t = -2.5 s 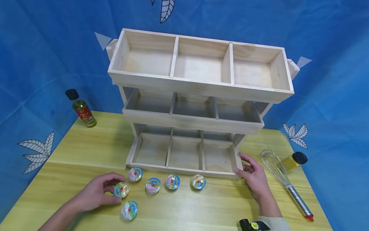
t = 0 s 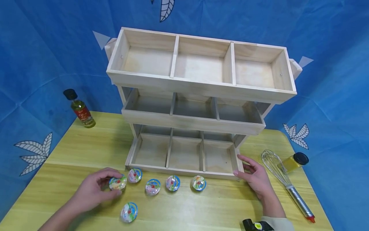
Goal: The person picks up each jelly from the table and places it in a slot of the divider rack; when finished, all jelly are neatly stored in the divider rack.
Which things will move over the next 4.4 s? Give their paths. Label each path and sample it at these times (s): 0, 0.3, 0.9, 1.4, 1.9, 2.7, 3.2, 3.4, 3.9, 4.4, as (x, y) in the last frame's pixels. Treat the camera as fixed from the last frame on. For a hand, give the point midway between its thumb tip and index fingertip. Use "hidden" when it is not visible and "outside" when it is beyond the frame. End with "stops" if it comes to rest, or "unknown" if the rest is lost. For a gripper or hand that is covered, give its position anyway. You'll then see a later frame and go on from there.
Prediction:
yellow jelly cup: (118, 183) (128, 172) (148, 144) (159, 138) (163, 142) stops
left hand: (124, 184) (133, 172) (153, 146) (163, 140) (166, 144) (166, 146) (156, 144) (148, 145) (131, 158) (131, 174)

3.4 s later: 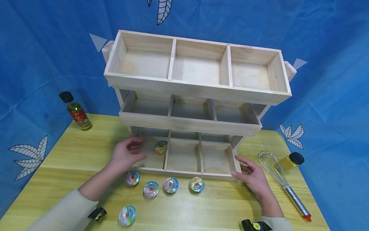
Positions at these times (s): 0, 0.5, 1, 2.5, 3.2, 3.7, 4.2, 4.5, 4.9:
pink jelly cup: (133, 178) (133, 178) (134, 178) (135, 179) (137, 181) (144, 164) (152, 156) (155, 156) (156, 160)
left hand: (146, 147) (129, 161) (129, 176) (138, 181) (140, 182) (146, 166) (154, 158) (156, 158) (158, 160)

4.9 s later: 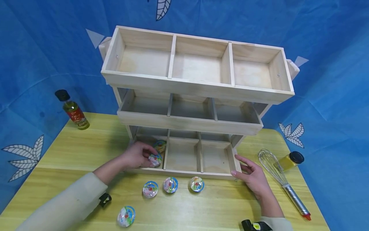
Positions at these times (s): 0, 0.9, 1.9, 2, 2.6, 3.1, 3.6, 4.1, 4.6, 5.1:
white jelly cup: (127, 216) (127, 216) (127, 216) (127, 216) (128, 214) (126, 214) (130, 210) (129, 208) (128, 200) (128, 199)
left hand: (157, 160) (158, 159) (140, 182) (140, 186) (139, 209) (135, 214) (136, 213) (138, 208) (135, 201) (134, 202)

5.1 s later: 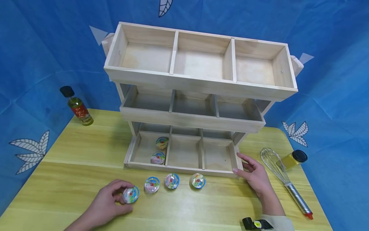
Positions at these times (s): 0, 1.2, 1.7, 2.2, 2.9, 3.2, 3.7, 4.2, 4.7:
white jelly cup: (130, 194) (132, 196) (135, 199) (136, 197) (135, 198) (134, 197) (138, 185) (157, 166) (176, 148)
left hand: (136, 197) (138, 200) (139, 202) (135, 204) (143, 201) (142, 199) (145, 188) (163, 169) (181, 150)

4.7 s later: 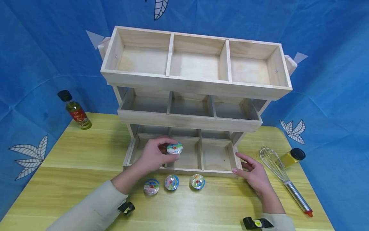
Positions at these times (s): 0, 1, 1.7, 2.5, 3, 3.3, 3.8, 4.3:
white jelly cup: (175, 149) (190, 142) (193, 146) stops
left hand: (180, 151) (195, 144) (197, 148) (191, 144) (178, 143) (164, 149) (149, 175) (149, 183)

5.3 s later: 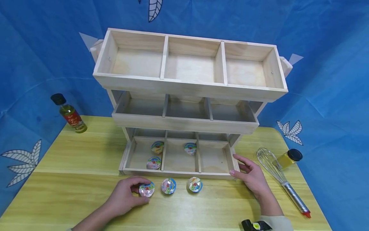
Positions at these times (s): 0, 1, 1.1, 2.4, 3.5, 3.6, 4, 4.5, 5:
pink jelly cup: (146, 189) (168, 171) (170, 169) (190, 163) stops
left hand: (152, 191) (172, 173) (174, 170) (195, 164) (185, 159) (181, 160) (169, 168) (161, 184) (163, 191)

